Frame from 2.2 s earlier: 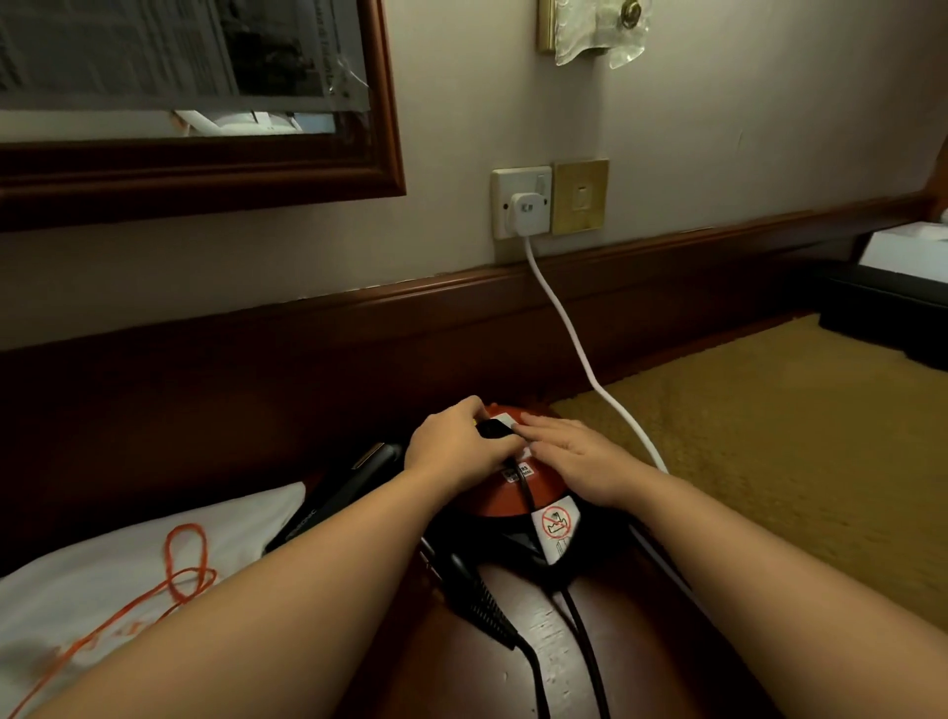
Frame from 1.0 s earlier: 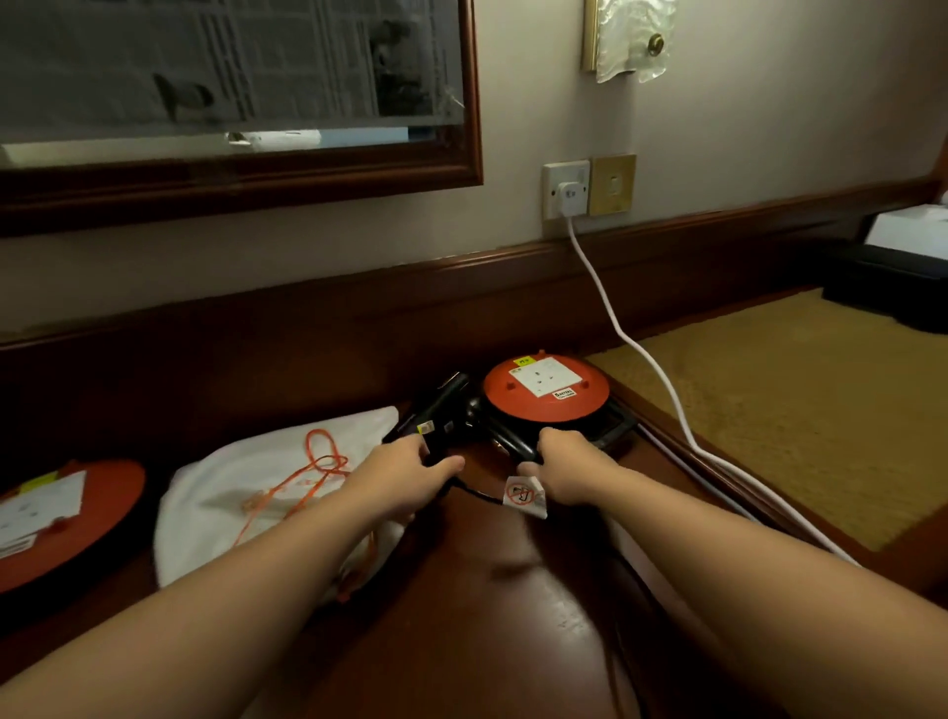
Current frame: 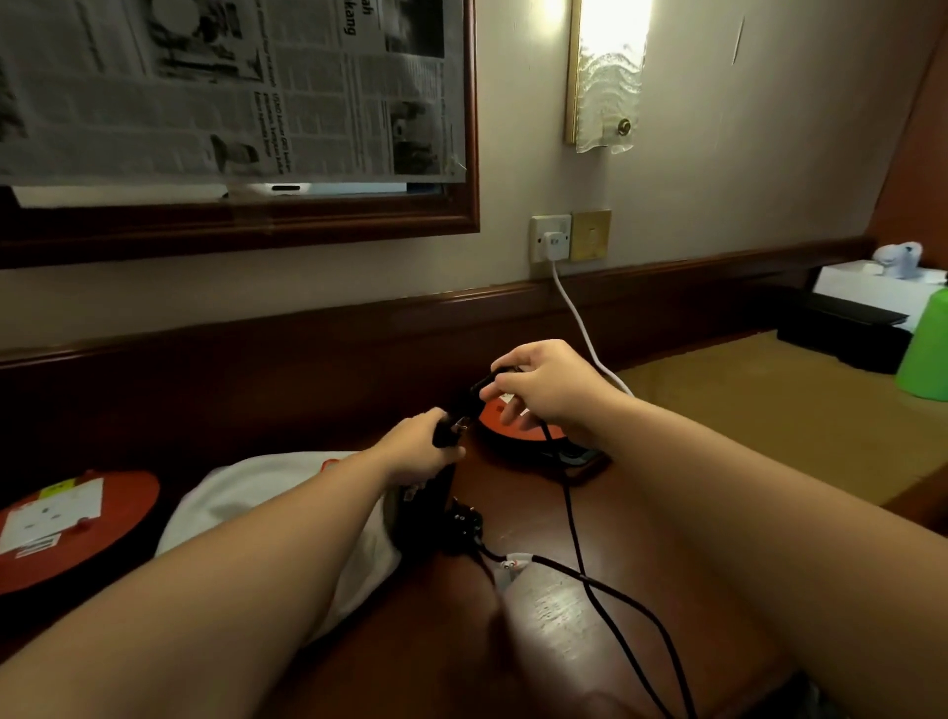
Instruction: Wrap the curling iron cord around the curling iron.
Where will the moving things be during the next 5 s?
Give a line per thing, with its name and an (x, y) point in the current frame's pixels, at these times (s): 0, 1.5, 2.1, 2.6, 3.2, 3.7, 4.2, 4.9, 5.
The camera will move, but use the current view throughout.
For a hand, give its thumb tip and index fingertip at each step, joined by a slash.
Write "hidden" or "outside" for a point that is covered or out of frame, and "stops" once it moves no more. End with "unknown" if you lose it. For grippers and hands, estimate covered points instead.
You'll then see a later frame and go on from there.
black hair dryer with cord: (430, 477) (356, 421) (357, 421) (336, 431) (327, 411) (387, 472) (389, 459) (362, 441) (354, 442)
left hand: (468, 447)/(455, 430) (364, 359)/(354, 356) (377, 347)/(355, 337) (346, 344)/(317, 340) (333, 327)/(320, 339) (416, 447)/(398, 406) (397, 381)/(416, 414) (359, 400)/(365, 383) (360, 407)/(365, 384)
right hand: (498, 380)/(493, 367) (486, 360)/(482, 346) (398, 456)/(392, 470) (468, 553)/(455, 545) (477, 448)/(494, 509) (430, 345)/(429, 353) (371, 428)/(376, 432) (341, 402)/(374, 429) (351, 400)/(374, 425)

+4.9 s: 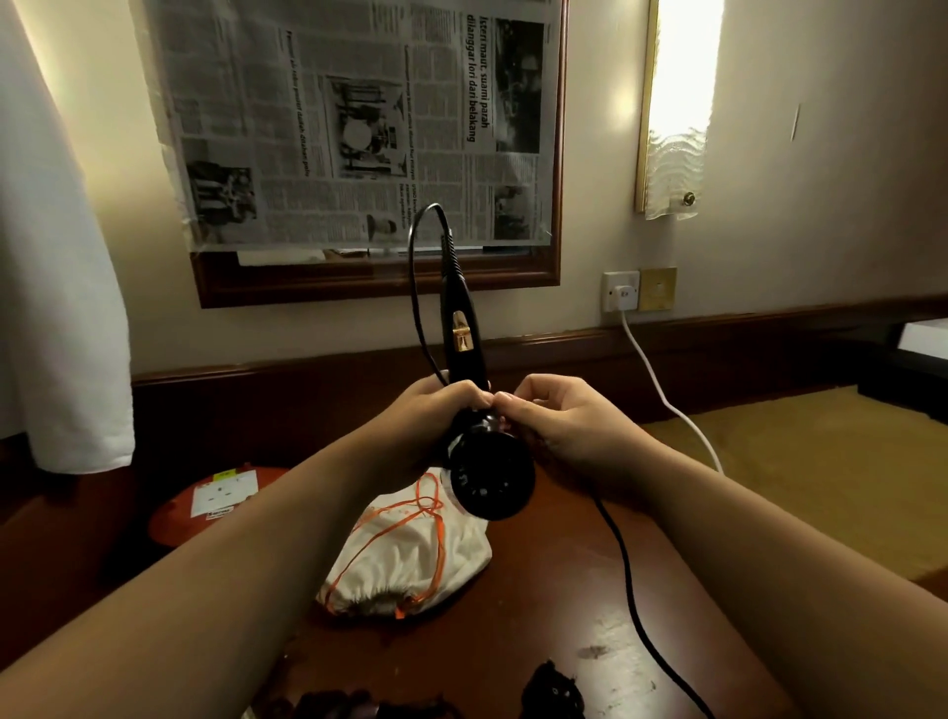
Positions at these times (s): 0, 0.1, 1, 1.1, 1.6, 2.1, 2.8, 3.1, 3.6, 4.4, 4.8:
black hair dryer with cord: (477, 442) (471, 442) (437, 496) (442, 513) (471, 542) (483, 532) (449, 510) (441, 578) (420, 627) (411, 502) (394, 510)
left hand: (494, 400)/(494, 390) (495, 405)/(495, 391) (471, 457)/(498, 452) (477, 473)/(502, 474) (504, 511)/(518, 475) (509, 475)/(521, 483) (479, 441)/(482, 472) (505, 529)/(502, 550) (500, 585)/(467, 585) (465, 442)/(434, 459) (450, 457)/(439, 478)
right hand: (489, 396)/(502, 422) (492, 397)/(501, 420) (536, 482)/(576, 493) (540, 483)/(570, 484) (506, 410)/(524, 432) (508, 379)/(536, 399) (526, 478)/(550, 507) (539, 511)/(520, 499) (494, 505)/(524, 516) (456, 432)/(472, 478) (476, 488)/(527, 533)

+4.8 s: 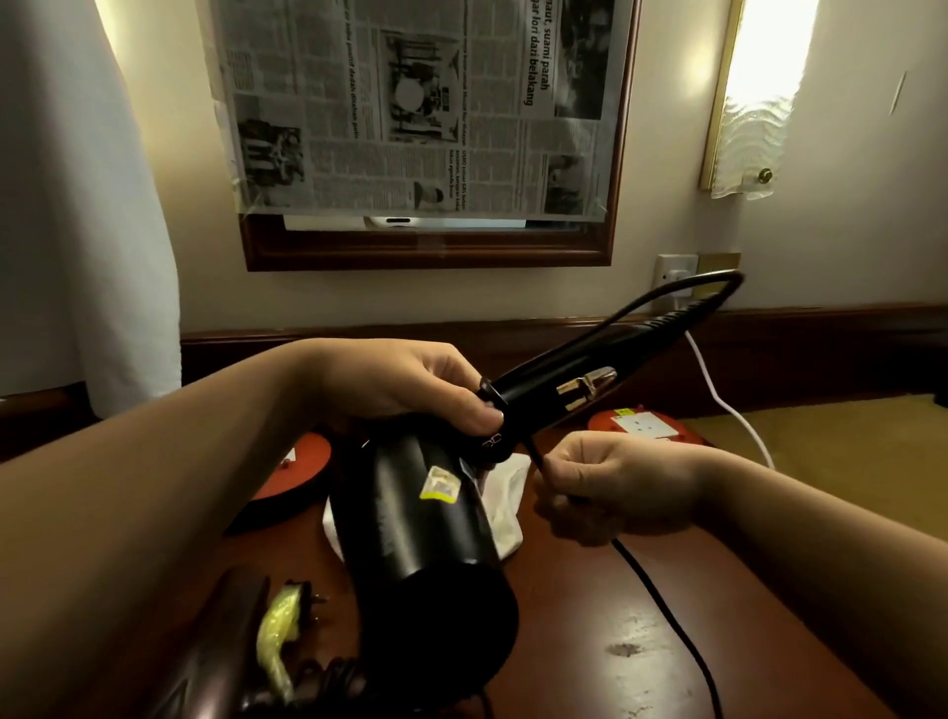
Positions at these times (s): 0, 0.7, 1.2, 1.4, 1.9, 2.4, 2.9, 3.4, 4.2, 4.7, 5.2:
black hair dryer with cord: (437, 489) (454, 585) (363, 598) (382, 683) (435, 542) (433, 601) (457, 653) (433, 540) (381, 640) (335, 587) (364, 698)
left hand: (501, 439)/(483, 459) (545, 535)/(498, 544) (530, 563)/(504, 584) (536, 668)/(517, 663) (528, 498)/(495, 501) (537, 563)/(516, 551) (567, 607)/(528, 603) (520, 479)/(494, 488) (508, 612)/(465, 604) (455, 548)/(447, 550) (505, 675)/(461, 662)
right hand: (526, 473)/(575, 525) (561, 472)/(555, 494) (599, 619)/(652, 647) (645, 515)/(691, 543) (606, 505)/(634, 589) (664, 492)/(684, 498) (654, 515)/(695, 511) (635, 475)/(625, 505) (653, 465)/(711, 448) (644, 615)/outside (641, 525)/(700, 570)

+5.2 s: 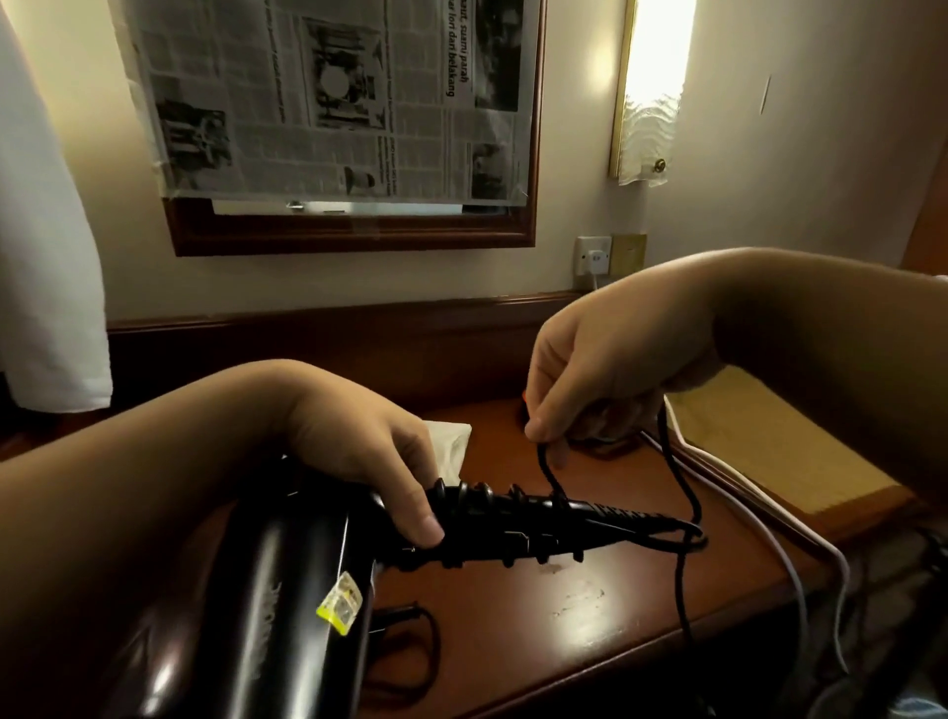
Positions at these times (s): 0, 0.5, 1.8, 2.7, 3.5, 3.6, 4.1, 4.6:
black hair dryer with cord: (318, 578) (323, 512) (351, 500) (374, 528) (384, 402) (375, 401) (376, 384) (363, 346)
left hand: (431, 543)/(400, 554) (415, 453)/(410, 469) (438, 453)/(414, 463) (467, 482)/(428, 488) (472, 346)/(441, 353) (466, 346)/(439, 349) (460, 318)/(433, 329) (452, 273)/(426, 311)
right hand: (534, 428)/(574, 453) (506, 431)/(515, 471) (527, 421)/(541, 473) (531, 389)/(542, 425) (514, 325)/(509, 350) (508, 328)/(493, 336) (486, 312)/(483, 341) (524, 259)/(516, 387)

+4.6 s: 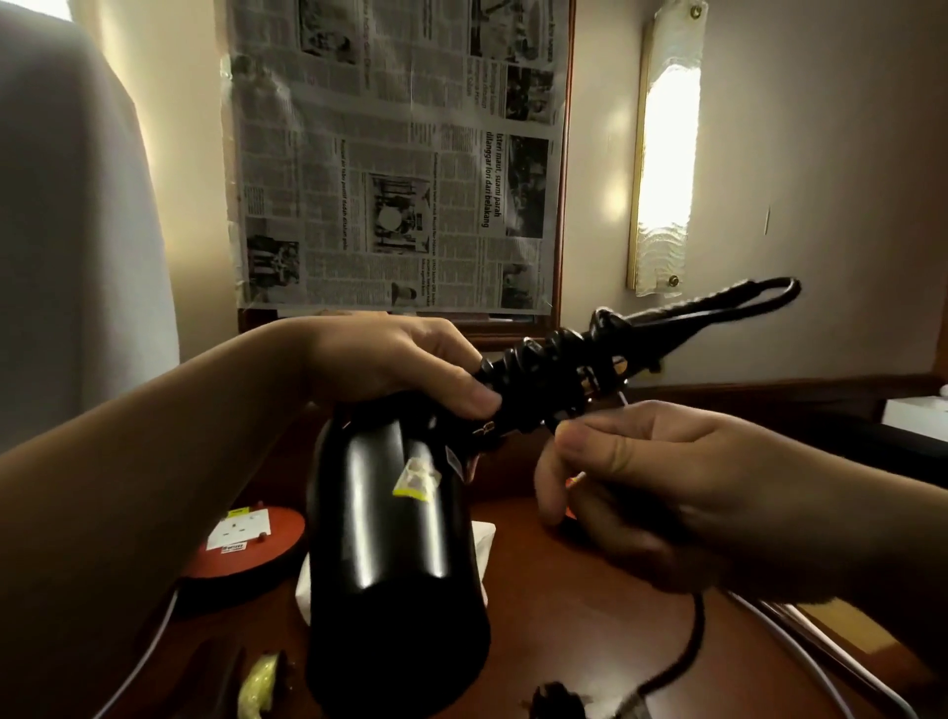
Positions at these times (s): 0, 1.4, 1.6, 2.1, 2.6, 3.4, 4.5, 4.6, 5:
black hair dryer with cord: (415, 474) (418, 485) (420, 468) (395, 614) (398, 580) (392, 576) (557, 616) (567, 617) (583, 607)
left hand: (494, 423)/(466, 438) (464, 432)/(436, 453) (461, 430)/(439, 455) (476, 581)/(457, 588) (457, 542)/(432, 552) (438, 546)/(415, 565) (564, 646)/(525, 556) (568, 648)/(530, 557) (574, 632)/(554, 556)
right hand: (554, 425)/(547, 530) (502, 446)/(502, 479) (490, 467)/(503, 535) (496, 469)/(505, 485) (502, 497)/(503, 507) (468, 585)/(484, 473) (600, 653)/(604, 595) (607, 649)/(611, 577) (594, 670)/(606, 576)

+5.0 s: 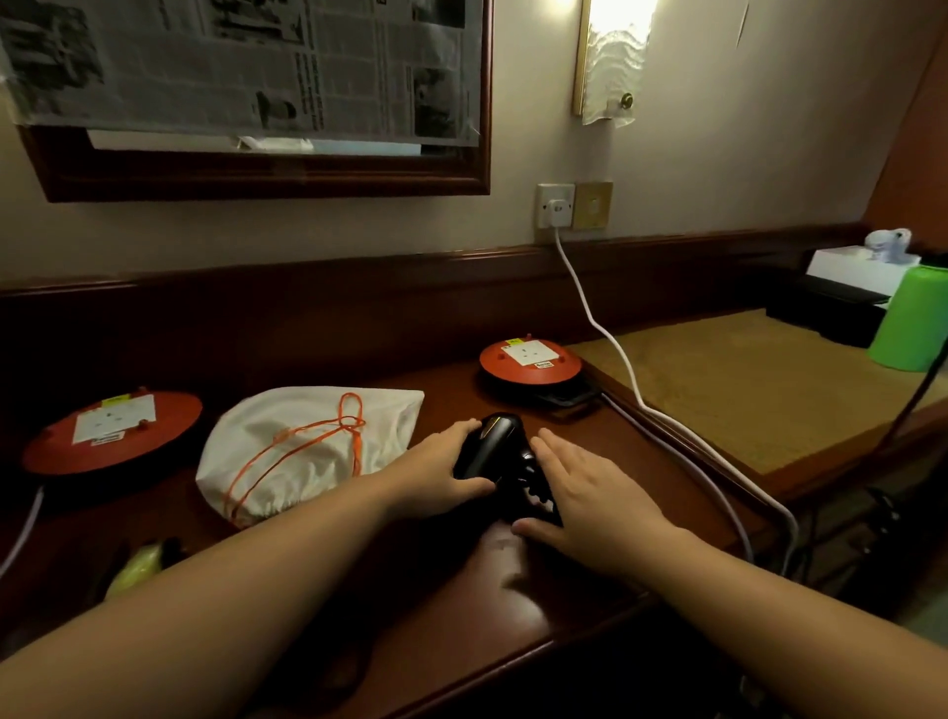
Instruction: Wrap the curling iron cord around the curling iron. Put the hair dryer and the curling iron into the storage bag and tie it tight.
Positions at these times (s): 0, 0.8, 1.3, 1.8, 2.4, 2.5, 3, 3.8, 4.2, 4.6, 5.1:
black hair dryer with cord: (501, 464) (489, 456) (489, 456) (489, 456) (489, 456) (489, 456) (489, 456) (489, 456) (489, 456) (489, 456) (523, 455)
white bag with orange drawstring: (308, 448) (308, 448) (308, 448) (244, 470) (267, 432) (275, 433) (288, 426) (300, 444) (307, 429) (299, 450) (299, 450)
left hand: (495, 486)/(478, 416) (380, 518)/(363, 446) (284, 608)/(251, 567) (257, 518)/(257, 476) (299, 481)/(283, 448) (275, 474)/(263, 446) (176, 465)/(157, 447) (263, 537)/(275, 504) (298, 496)/(296, 451) (413, 460)/(388, 419) (478, 473)/(469, 452)
right hand: (511, 519)/(530, 431) (413, 508)/(414, 436) (352, 538)/(378, 463) (316, 499)/(343, 469) (300, 475)/(320, 444) (338, 448)/(341, 423) (424, 400)/(427, 392) (358, 502)/(353, 462) (344, 480)/(355, 457) (451, 436)/(450, 384) (540, 538)/(585, 435)

